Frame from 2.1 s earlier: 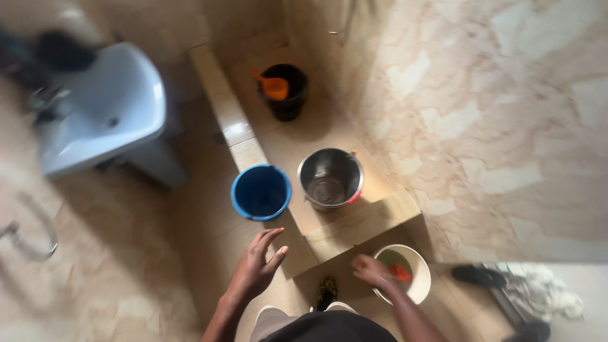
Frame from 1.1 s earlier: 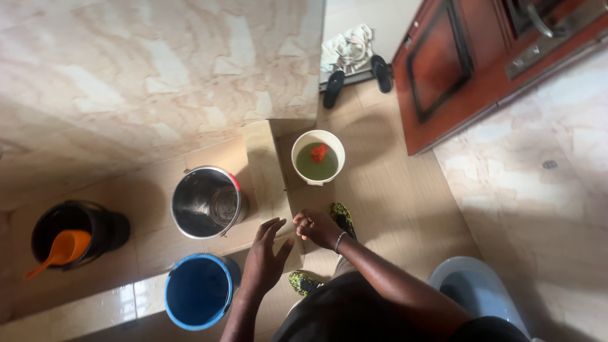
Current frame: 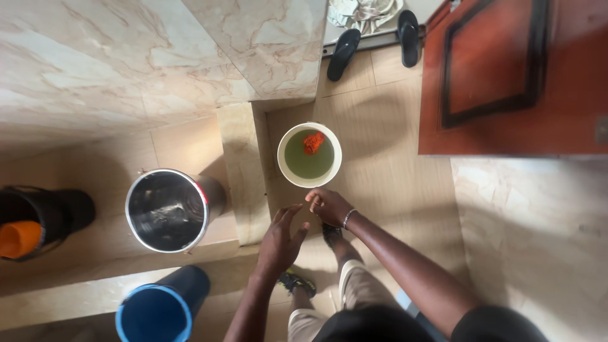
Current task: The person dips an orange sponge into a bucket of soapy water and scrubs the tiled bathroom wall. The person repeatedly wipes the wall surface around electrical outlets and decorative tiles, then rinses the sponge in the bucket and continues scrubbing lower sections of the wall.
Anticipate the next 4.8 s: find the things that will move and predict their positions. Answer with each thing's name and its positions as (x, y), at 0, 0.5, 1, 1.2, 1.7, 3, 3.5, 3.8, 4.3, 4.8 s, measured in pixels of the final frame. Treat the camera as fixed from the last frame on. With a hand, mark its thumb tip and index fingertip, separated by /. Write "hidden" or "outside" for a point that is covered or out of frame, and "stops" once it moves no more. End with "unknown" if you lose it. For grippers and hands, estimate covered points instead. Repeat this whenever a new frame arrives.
orange mesh sponge: (313, 143) (313, 143) (319, 139) (318, 161) (306, 169) (299, 110) (266, 72) (250, 34) hidden hidden
left hand: (306, 226)/(299, 206) (299, 168)/(292, 157) (297, 185)/(292, 176) (296, 189)/(292, 181) (297, 198)/(295, 190) (243, 286)/(241, 262) (218, 258)/(203, 223) (226, 288)/(210, 243) outside/(127, 294) (52, 308)/(19, 259)
right hand: (313, 208)/(310, 201) (316, 164)/(315, 158) (310, 154)/(307, 143) (310, 157)/(310, 150) (298, 162)/(299, 157) (269, 114)/(275, 99) (240, 74)/(246, 67) (205, 18)/outside unknown

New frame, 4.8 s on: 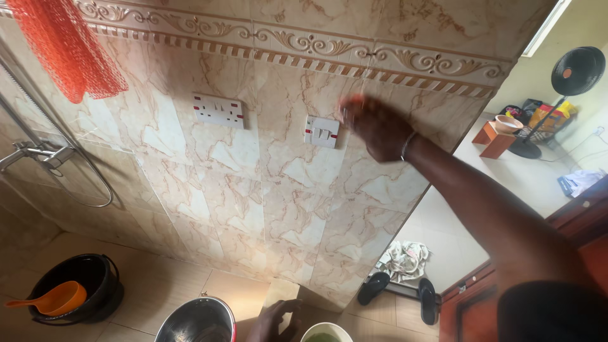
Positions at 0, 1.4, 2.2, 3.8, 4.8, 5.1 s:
orange mesh sponge: (352, 106) (382, 31) hidden hidden (283, 176) (310, 146)
left hand: (298, 320)/(298, 299) (389, 295)/(385, 276) (309, 275)/(314, 268) (305, 283)/(305, 272) (289, 294)/(291, 284) (280, 301)/(281, 292)
right hand: (370, 131)/(348, 113) (387, 39)/(377, 20) (298, 18)/outside (258, 66)/(237, 38) (290, 184)/(274, 174) (319, 173)/(301, 154)

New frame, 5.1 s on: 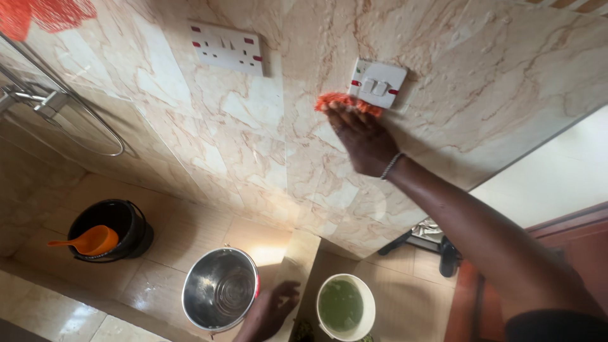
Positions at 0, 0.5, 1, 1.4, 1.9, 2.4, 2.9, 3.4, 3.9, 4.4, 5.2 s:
orange mesh sponge: (347, 105) (407, 106) (375, 124) (417, 110) (358, 140) (405, 127) (455, 142) (509, 151) (582, 95) outside outside
left hand: (299, 299)/(299, 284) (317, 293)/(319, 278) (330, 300)/(331, 284) (308, 300)/(308, 282) (335, 298)/(338, 276) (337, 294)/(340, 276) (449, 249)/(451, 225) (530, 245)/(529, 220) (538, 254)/(537, 230) (463, 253)/(461, 232) (407, 222)/(409, 203)
right hand: (356, 145)/(332, 116) (402, 144)/(379, 111) (386, 153)/(353, 129) (403, 140)/(387, 124) (356, 151)/(345, 139) (407, 141)/(400, 134) (462, 155)/(453, 141) (523, 166)/(514, 163) (591, 114)/(578, 105) outside (519, 38)/(509, 8)

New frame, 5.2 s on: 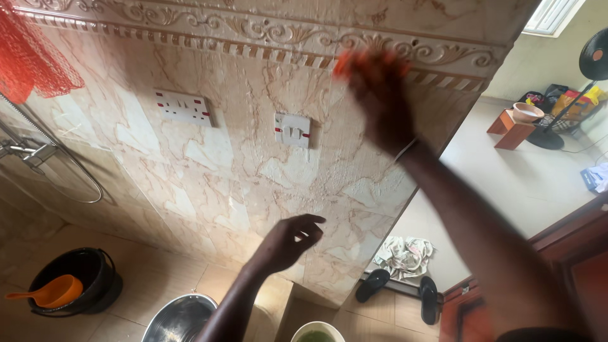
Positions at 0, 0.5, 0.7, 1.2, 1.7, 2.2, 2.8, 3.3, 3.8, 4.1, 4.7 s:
orange mesh sponge: (371, 66) (350, 87) (335, 104) (381, 69) (345, 141) (345, 168) (383, 162) (424, 132) (433, 141) (365, 93) (413, 83)
left hand: (318, 236)/(323, 221) (296, 224)/(298, 210) (300, 216)/(300, 203) (308, 202)/(299, 173) (300, 209)/(290, 183) (310, 221)/(304, 197) (392, 202)/(391, 176) (416, 173)/(433, 136) (425, 143)/(441, 134) (369, 104)/(362, 85) (394, 106)/(422, 92)
right hand: (363, 102)/(347, 86) (347, 118)/(331, 103) (336, 126)/(318, 115) (375, 102)/(353, 83) (348, 152)/(334, 140) (351, 182)/(338, 176) (394, 172)/(381, 161) (429, 151)/(434, 124) (440, 181)/(452, 154) (425, 210)/(423, 197) (421, 224)/(413, 212)

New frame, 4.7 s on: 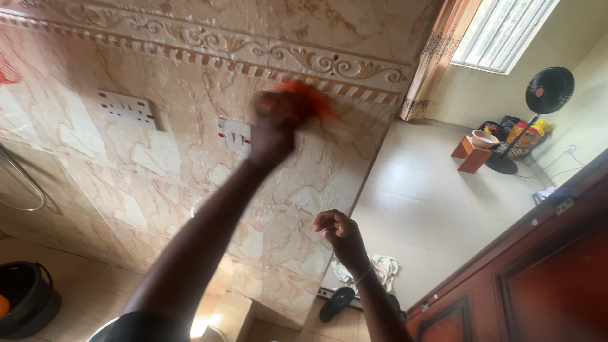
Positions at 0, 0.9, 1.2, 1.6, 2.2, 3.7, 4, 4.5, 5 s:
orange mesh sponge: (302, 101) (336, 112) (246, 90) (341, 131) (325, 95) (357, 83) (344, 52) (282, 190) (265, 211)
left hand: (288, 122)/(310, 109) (333, 123)/(344, 119) (243, 98)/(255, 85) (347, 142)/(356, 133) (325, 116)/(341, 93) (351, 97)/(380, 75) (345, 76)/(366, 50) (289, 167)/(299, 162) (264, 187)/(263, 186)
right hand: (326, 235)/(318, 223) (326, 254)/(318, 243) (313, 259)/(304, 248) (305, 266)/(296, 254) (308, 249)/(300, 239) (292, 261)/(281, 249) (294, 255)/(285, 245) (302, 202)/(311, 175) (264, 220)/(264, 212)

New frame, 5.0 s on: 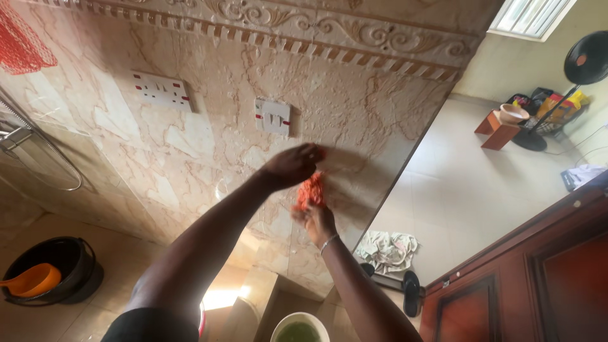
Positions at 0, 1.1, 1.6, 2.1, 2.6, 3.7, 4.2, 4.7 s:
orange mesh sponge: (310, 192) outside (384, 33) (380, 100) (420, 4) (311, 43) (266, 10) outside
left hand: (314, 168)/(312, 167) (310, 199)/(315, 174) (303, 203)/(312, 192) (313, 216)/(321, 210) (314, 227)/(325, 219) (291, 228)/(299, 223) (286, 233)/(294, 228) (257, 227)/(266, 223)
right hand: (307, 200)/(305, 192) outside (386, 41)/(375, 48) (385, 120)/(375, 109) (437, 23)/(411, 15) (331, 63)/(311, 64) (274, 16)/(266, 0) outside

